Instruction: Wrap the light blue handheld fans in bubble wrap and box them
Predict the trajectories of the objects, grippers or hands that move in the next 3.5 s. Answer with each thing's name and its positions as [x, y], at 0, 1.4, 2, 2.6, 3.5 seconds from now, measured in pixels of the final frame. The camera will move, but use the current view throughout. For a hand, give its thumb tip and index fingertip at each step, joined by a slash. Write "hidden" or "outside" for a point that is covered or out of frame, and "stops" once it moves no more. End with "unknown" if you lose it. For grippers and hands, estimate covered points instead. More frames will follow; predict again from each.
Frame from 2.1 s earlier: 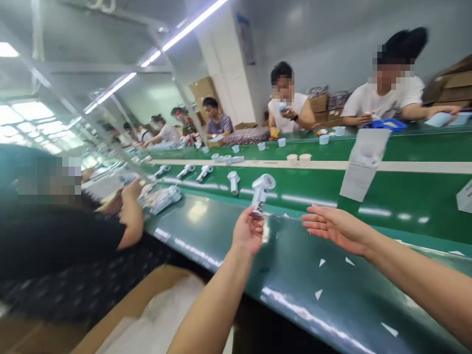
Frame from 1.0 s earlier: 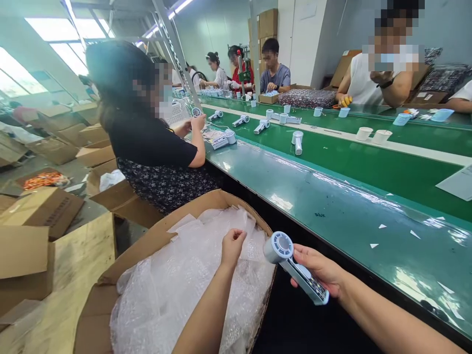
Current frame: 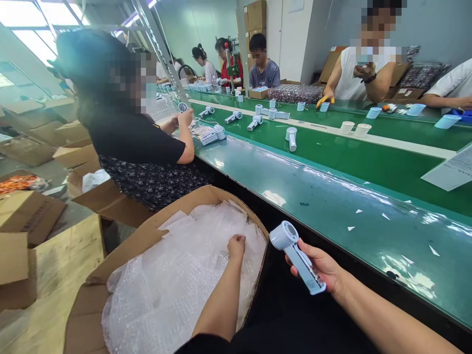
light blue handheld fan: [297, 257] [310, 265] [336, 287] [333, 275] [341, 298]
bubble wrap bag: [240, 224] [286, 212] [286, 225] [302, 215] [312, 227]
left hand: [246, 227]/[245, 231] [279, 249]/[281, 247] [295, 270]/[302, 272] [314, 264]/[303, 251] [327, 268]/[314, 253]
right hand: [294, 240]/[286, 247] [306, 258]/[305, 236] [331, 273]/[322, 255] [337, 253]/[327, 241] [338, 279]/[333, 269]

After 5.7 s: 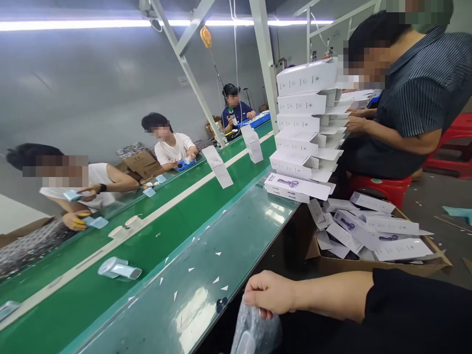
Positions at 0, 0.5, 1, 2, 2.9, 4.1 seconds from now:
light blue handheld fan: [247, 341] [205, 315] [153, 281] [211, 226] hidden hidden
light blue handheld fan: [118, 268] [118, 268] [118, 268] [118, 268] hidden outside
bubble wrap bag: [254, 329] [212, 307] [157, 279] [211, 226] hidden hidden
white product box: [289, 188] [292, 186] [254, 196] [216, 238] [165, 202] hidden
right hand: [244, 309]/[246, 315] [323, 192]/[328, 180] [239, 175]/[237, 174] [220, 245]/[213, 217] [168, 207]/[164, 188] unknown

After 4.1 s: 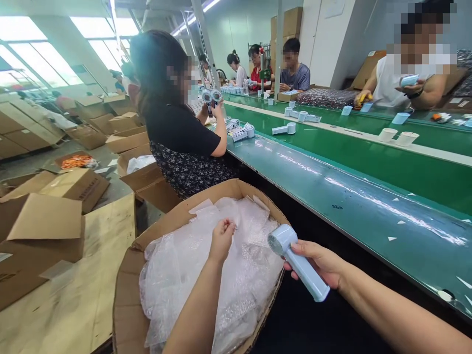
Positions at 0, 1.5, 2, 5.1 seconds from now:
light blue handheld fan: [298, 262] [324, 296] [353, 307] hidden
bubble wrap bag: [247, 224] [285, 267] [316, 257] outside
left hand: [233, 223]/[233, 223] [288, 260]/[283, 259] [300, 261]/[299, 255] outside
right hand: [290, 246]/[287, 248] [309, 287]/[301, 276] [331, 278]/[338, 272] outside

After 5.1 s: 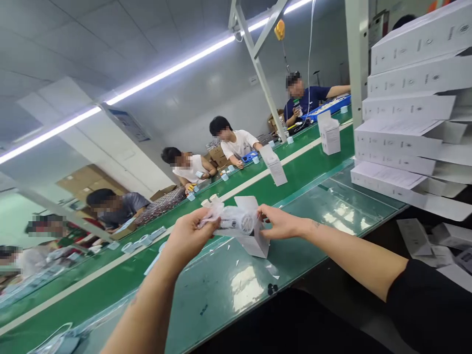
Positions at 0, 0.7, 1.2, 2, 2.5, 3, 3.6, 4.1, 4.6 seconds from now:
light blue handheld fan: [232, 220] [237, 233] hidden hidden hidden hidden hidden hidden hidden
light blue handheld fan: [154, 263] [154, 263] [168, 260] [212, 287] outside outside outside outside outside
bubble wrap bag: [229, 219] [237, 233] hidden hidden hidden hidden hidden hidden hidden
white product box: [254, 236] [239, 235] [203, 203] [199, 229] stops
left hand: [224, 221]/[221, 225] [232, 243]/[230, 237] [162, 262]/[158, 266] [179, 340]/[199, 333] outside outside outside outside outside
right hand: [263, 234]/[256, 220] [249, 244]/[239, 221] [214, 211]/[210, 201] [167, 309]/[168, 321] outside outside outside outside outside

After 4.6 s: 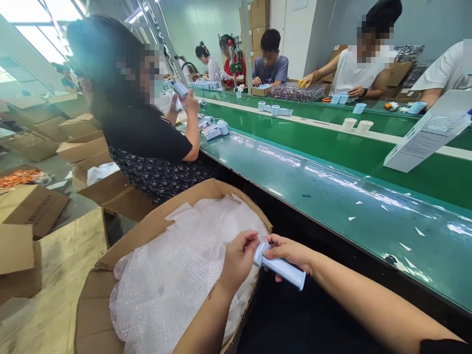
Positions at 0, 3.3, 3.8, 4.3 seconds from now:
light blue handheld fan: [280, 265] hidden hidden outside
bubble wrap bag: [254, 246] outside outside outside
right hand: [266, 257]/[264, 246] outside unknown

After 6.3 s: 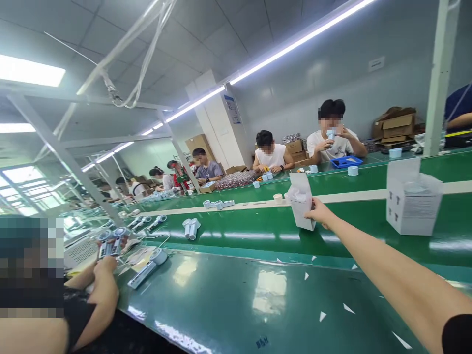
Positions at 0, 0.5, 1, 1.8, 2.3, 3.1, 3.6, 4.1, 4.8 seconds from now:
white product box: [302, 202] [298, 204] outside stops
right hand: [304, 215]/[304, 201] [305, 219]/[311, 199] [270, 278]/[274, 264] outside outside outside outside outside outside

